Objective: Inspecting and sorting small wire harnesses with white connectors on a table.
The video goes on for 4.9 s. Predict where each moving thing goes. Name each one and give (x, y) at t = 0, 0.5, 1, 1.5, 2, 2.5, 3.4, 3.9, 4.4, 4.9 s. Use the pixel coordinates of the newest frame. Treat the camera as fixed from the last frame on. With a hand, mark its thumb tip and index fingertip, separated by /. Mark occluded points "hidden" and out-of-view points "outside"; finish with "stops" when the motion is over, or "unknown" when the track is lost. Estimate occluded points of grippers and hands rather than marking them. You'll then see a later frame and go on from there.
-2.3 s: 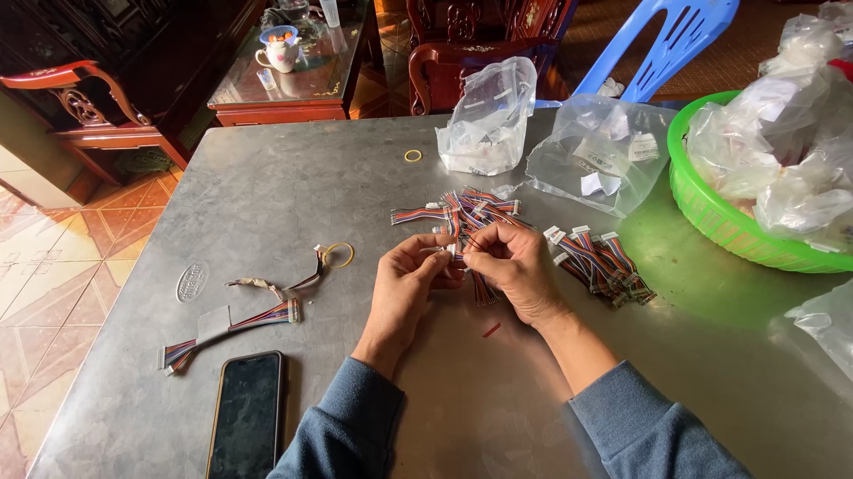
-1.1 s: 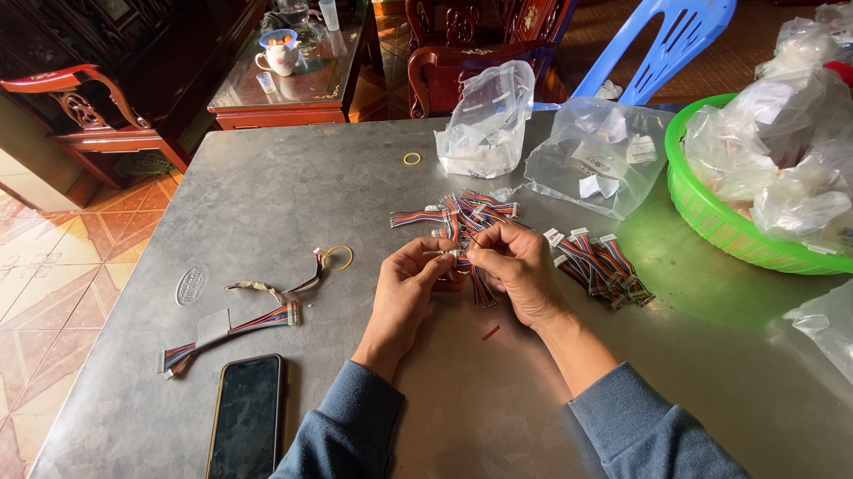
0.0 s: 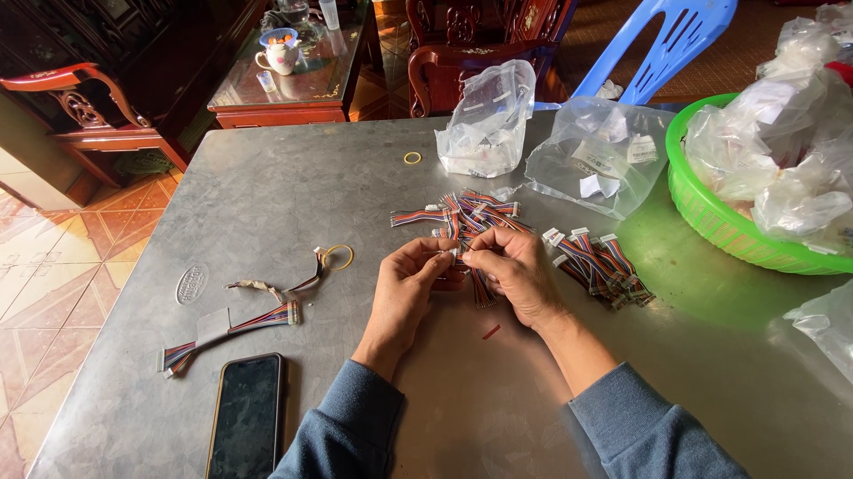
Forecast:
multicolored wire harness with white connectors: (457, 265) (457, 266) (457, 266) (456, 268) (455, 266) (562, 248) (568, 257) stops
multicolored wire harness with white connectors: hidden hidden hidden hidden hidden (489, 246) (480, 227) (474, 242) (474, 245) (481, 258)
left hand: (450, 255)/(457, 245) (449, 253)/(456, 247) (451, 252)/(457, 247) (450, 252)/(458, 246) (447, 253)/(456, 246) (435, 264)/(441, 247) (453, 263)/(449, 246) (463, 263)/(468, 262) (464, 284)/(470, 288) (472, 296)/(477, 299)
right hand: (466, 256)/(469, 256) (462, 252)/(467, 249) (468, 256)/(474, 256) (466, 259)/(473, 258) (465, 258)/(466, 259) (564, 237)/(573, 244) (495, 245)/(495, 236) (459, 249)/(461, 257) (459, 259)/(467, 264) (472, 242)/(478, 251)

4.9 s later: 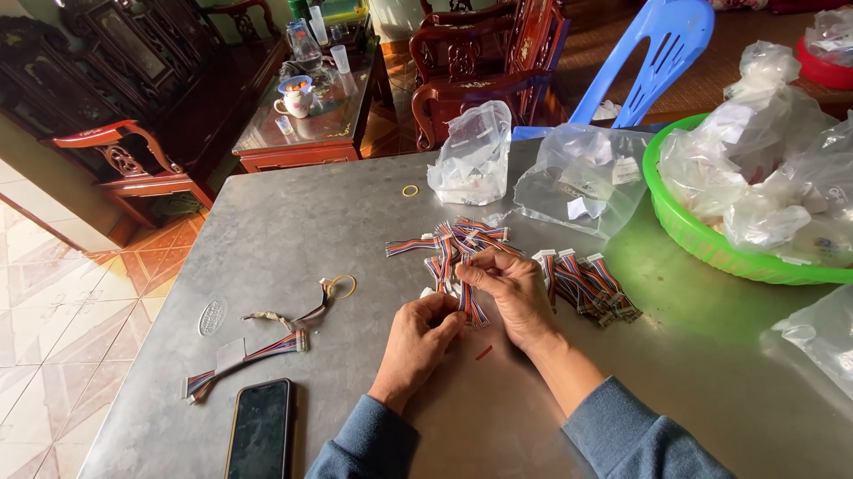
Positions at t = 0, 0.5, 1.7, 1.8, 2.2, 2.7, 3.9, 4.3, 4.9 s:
multicolored wire harness with white connectors: (465, 283) (452, 272) (486, 258) (485, 258) (485, 258) (477, 257) (460, 273) stops
small white connector housing: hidden hidden (429, 294) (429, 294) (428, 296) hidden (431, 274) (432, 274) (438, 272)
left hand: (462, 319)/(468, 322) (449, 290)/(458, 292) (427, 306)/(423, 290) (430, 301)/(424, 292) (434, 300)/(434, 291) (425, 279)/(430, 277) (432, 275)/(434, 264) (430, 274)/(435, 267) (435, 280)/(440, 260)
right hand: (458, 269)/(464, 276) (448, 273)/(454, 278) (473, 260)/(479, 262) (472, 261)/(476, 264) (468, 264)/(472, 266) (462, 268)/(471, 270) (457, 281)/(459, 279) stops

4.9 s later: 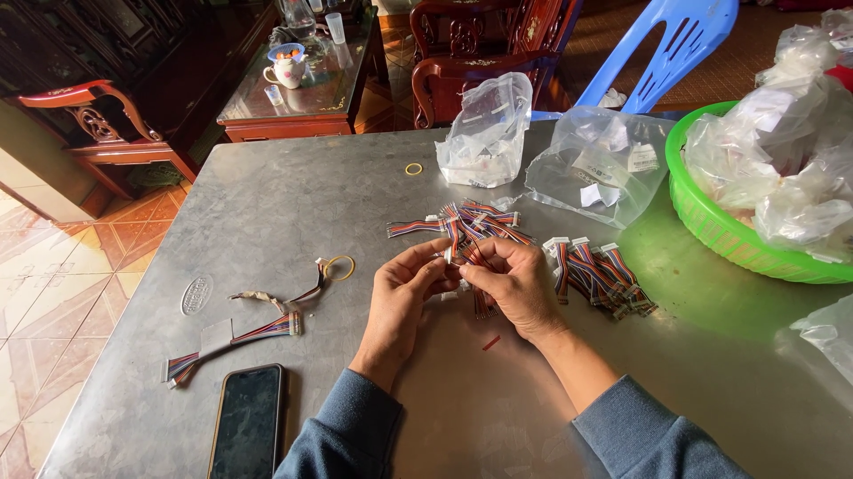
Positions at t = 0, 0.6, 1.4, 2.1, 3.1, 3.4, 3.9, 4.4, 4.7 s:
left hand: (443, 262)/(449, 241) (446, 264)/(450, 242) (449, 257)/(453, 255) (452, 273)/(457, 249) (454, 264)/(457, 253) (456, 262)/(459, 256) (454, 273)/(455, 248) stops

